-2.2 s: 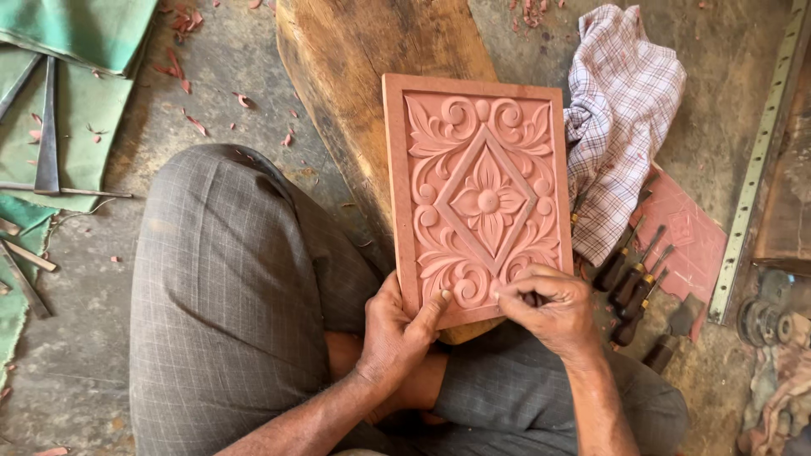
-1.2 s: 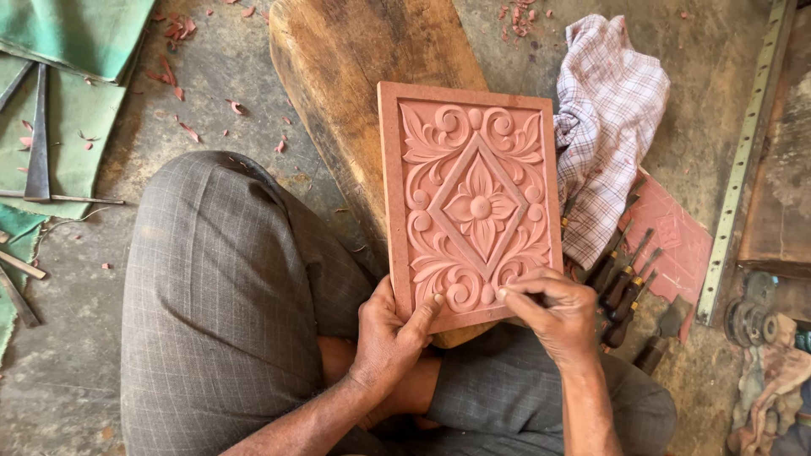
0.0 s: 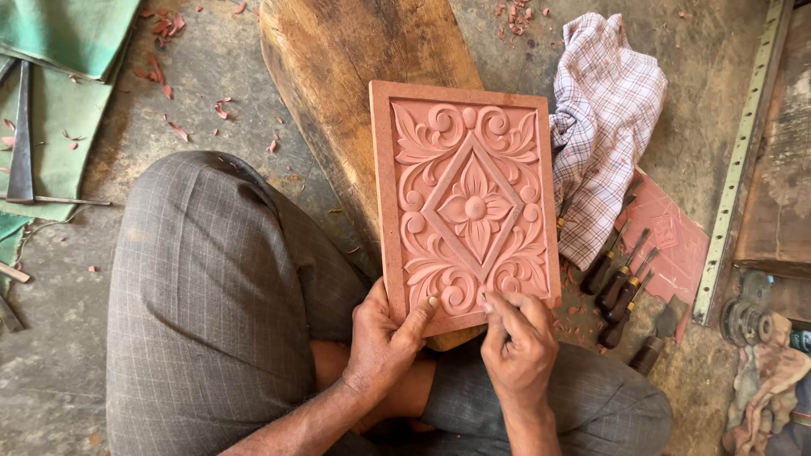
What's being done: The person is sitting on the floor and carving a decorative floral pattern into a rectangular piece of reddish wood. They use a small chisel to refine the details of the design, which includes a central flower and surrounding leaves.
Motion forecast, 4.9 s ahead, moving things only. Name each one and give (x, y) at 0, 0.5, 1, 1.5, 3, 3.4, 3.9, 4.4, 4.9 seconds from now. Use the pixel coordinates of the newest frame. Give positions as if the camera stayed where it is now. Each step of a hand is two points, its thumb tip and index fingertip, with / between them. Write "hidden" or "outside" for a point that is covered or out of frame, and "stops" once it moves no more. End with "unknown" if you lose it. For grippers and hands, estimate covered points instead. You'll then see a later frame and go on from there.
carved reddish wooden panel: (474, 208) (478, 213) (480, 211) (490, 207) (488, 208) (482, 203) (483, 206) (490, 210) (491, 209)
left hand: (432, 299)/(421, 285) (429, 298)/(419, 278) (436, 304)/(398, 270) (451, 301)/(388, 230) (440, 301)/(383, 232) (441, 302)/(381, 232) (439, 304)/(380, 234) (444, 301)/(386, 232) (443, 298)/(385, 228)
right hand: (492, 305)/(490, 290) (498, 305)/(486, 289) (496, 301)/(502, 289) (492, 294)/(492, 278) (492, 285)/(484, 267) (491, 288)/(479, 269) (489, 289)/(478, 267) (491, 286)/(482, 266) (493, 284)/(485, 264)

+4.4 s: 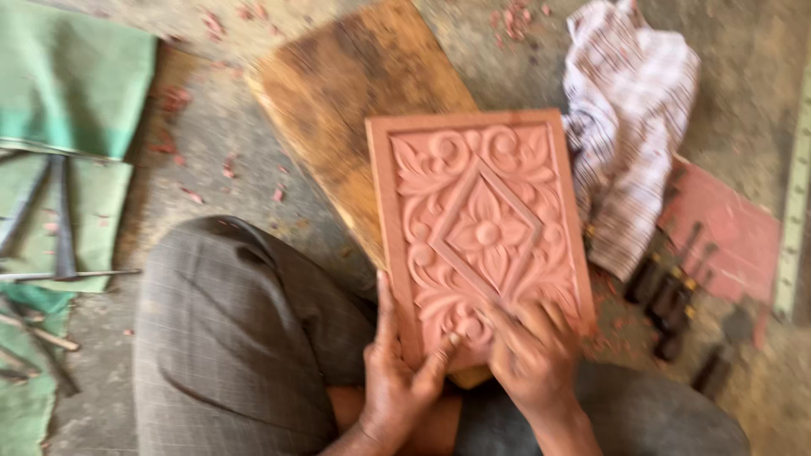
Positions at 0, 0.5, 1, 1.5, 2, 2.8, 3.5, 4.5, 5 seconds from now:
small folded piece of sandpaper: hidden hidden (464, 299) (478, 307) (492, 316) (489, 319) hidden (487, 303) (484, 307)
right hand: (498, 316)/(482, 297) (500, 313)/(486, 294) (488, 308)/(477, 293) (484, 303)/(472, 287) (499, 324)/(500, 314) (495, 331)/(493, 311) (497, 329)/(493, 308) (494, 317)/(496, 308) (498, 320)/(494, 303)

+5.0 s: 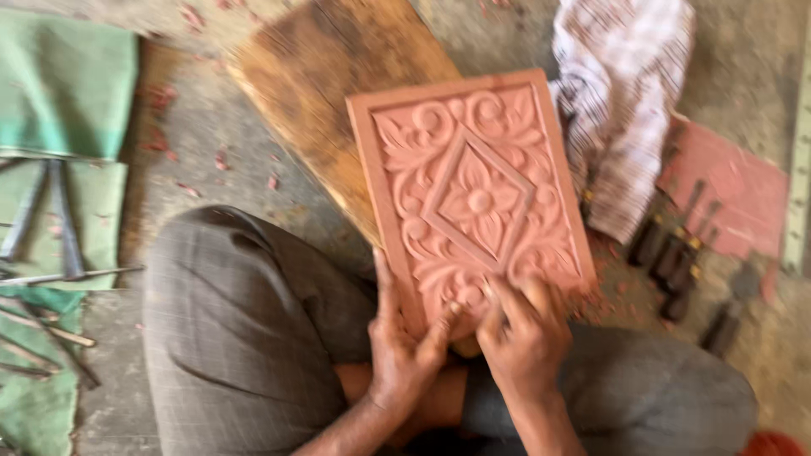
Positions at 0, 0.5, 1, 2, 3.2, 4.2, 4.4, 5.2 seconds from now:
carved reddish wooden panel: (478, 201) (480, 207) (483, 211) (478, 204) (477, 185) (461, 196) stops
small folded piece of sandpaper: (487, 284) (487, 290) (492, 302) (522, 271) (519, 292) (473, 285) (474, 267) (472, 278)
left hand: (450, 309)/(378, 252) (445, 309)/(373, 250) (447, 312)/(375, 254) (454, 311)/(377, 252) (409, 273)/(318, 214) (435, 298)/(340, 234) (436, 301)/(344, 238) (433, 295)/(341, 231)
right hand: (501, 296)/(496, 279) (498, 303)/(491, 281) (500, 307)/(493, 285) (524, 281)/(530, 277) (523, 297)/(526, 292) (479, 286)/(481, 283) (478, 274)/(482, 272) (480, 280)/(483, 277)

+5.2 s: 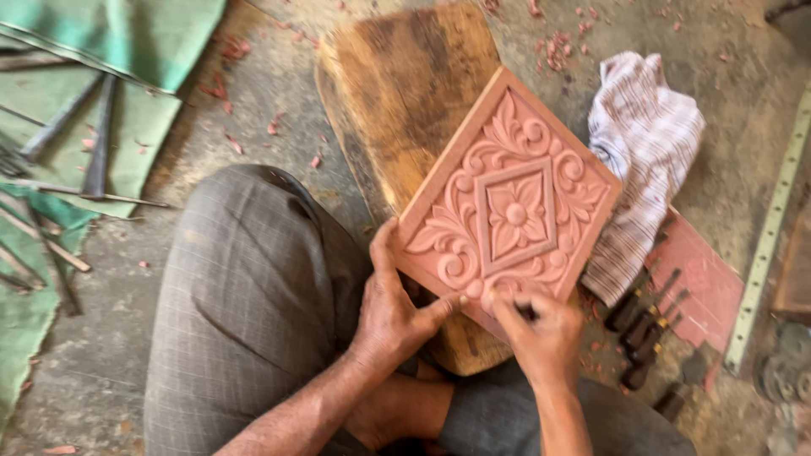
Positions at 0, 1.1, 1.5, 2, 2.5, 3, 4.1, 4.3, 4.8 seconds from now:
small folded piece of sandpaper: (489, 291) (494, 313) (484, 290) (480, 290) (482, 293) hidden (500, 307) (484, 291) (465, 275)
left hand: (464, 297)/(392, 217) (464, 298)/(395, 214) (462, 302)/(393, 215) (460, 301)/(393, 213) (460, 304)/(391, 215) (455, 296)/(404, 207) (486, 369)/(418, 244) (489, 364)/(412, 235) (460, 332)/(420, 190)
right hand: (497, 295)/(500, 293) (495, 306)/(500, 306) (493, 296)/(500, 296) (490, 297)/(494, 296) (491, 303)/(494, 297) (487, 292)/(490, 289) (506, 311)/(510, 304) (488, 295)/(493, 292) (465, 277)/(475, 272)

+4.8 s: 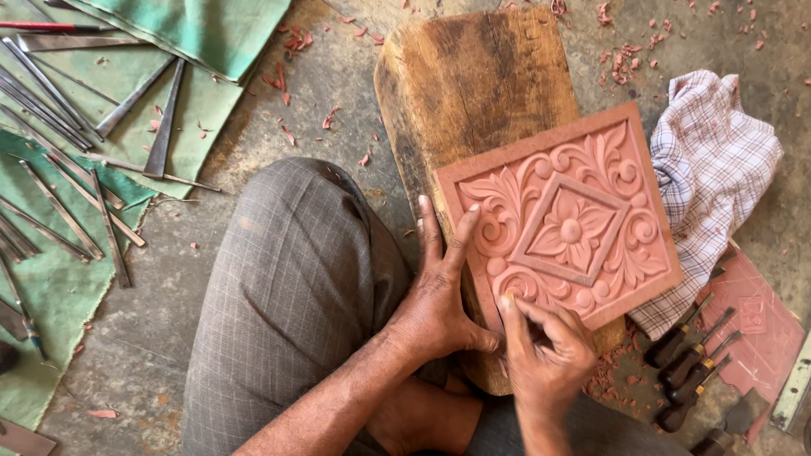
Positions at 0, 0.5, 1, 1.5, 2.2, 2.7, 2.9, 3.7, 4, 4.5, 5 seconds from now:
small folded piece of sandpaper: (508, 296) (501, 290) (497, 274) (509, 286) (524, 302) (517, 280) (516, 279) (512, 274) hidden hidden hidden
left hand: (498, 355)/(471, 204) (497, 350)/(461, 198) (496, 352)/(444, 196) (498, 360)/(451, 204) (501, 363)/(448, 203) (499, 359)/(445, 203) (499, 356)/(446, 199) (495, 357)/(444, 206) stops
right hand: (508, 299)/(519, 294) (507, 293)/(516, 289) (507, 288)/(517, 287) (507, 297)/(518, 295) (528, 307)/(532, 303) (520, 289)/(531, 291) (520, 287)/(524, 287) (514, 288)/(523, 302) (517, 290)/(527, 293) stops

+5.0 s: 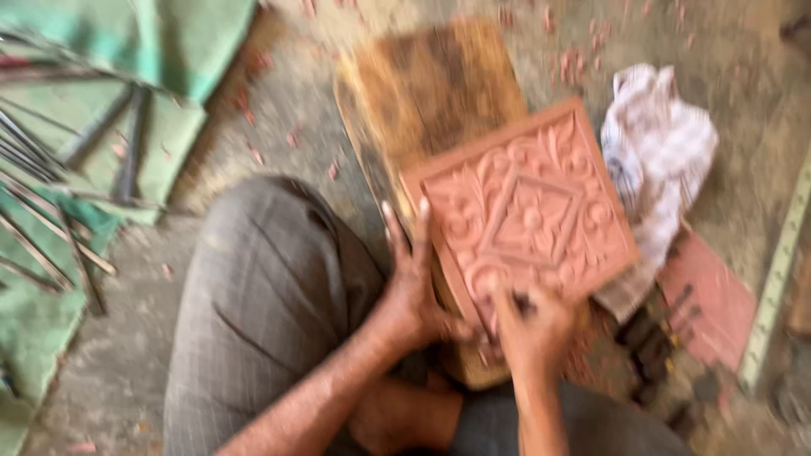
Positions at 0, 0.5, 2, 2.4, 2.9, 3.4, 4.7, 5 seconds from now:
carved reddish wooden panel: (531, 219) (527, 212) (515, 247) (523, 217) (533, 208) stops
small folded piece of sandpaper: hidden hidden hidden (476, 274) (492, 268) (494, 270) (491, 290) (493, 285)
left hand: (478, 347)/(417, 205) (476, 343)/(415, 205) (397, 322)/(340, 184) (470, 335)/(414, 203) (481, 339)/(414, 194) stops
right hand: (495, 284)/(502, 285) (496, 285)/(504, 289) (470, 235)/(475, 234) (484, 275)/(490, 274) (500, 276)/(504, 271) (498, 270)/(503, 271) (496, 294)/(496, 277) (500, 294)/(498, 279)

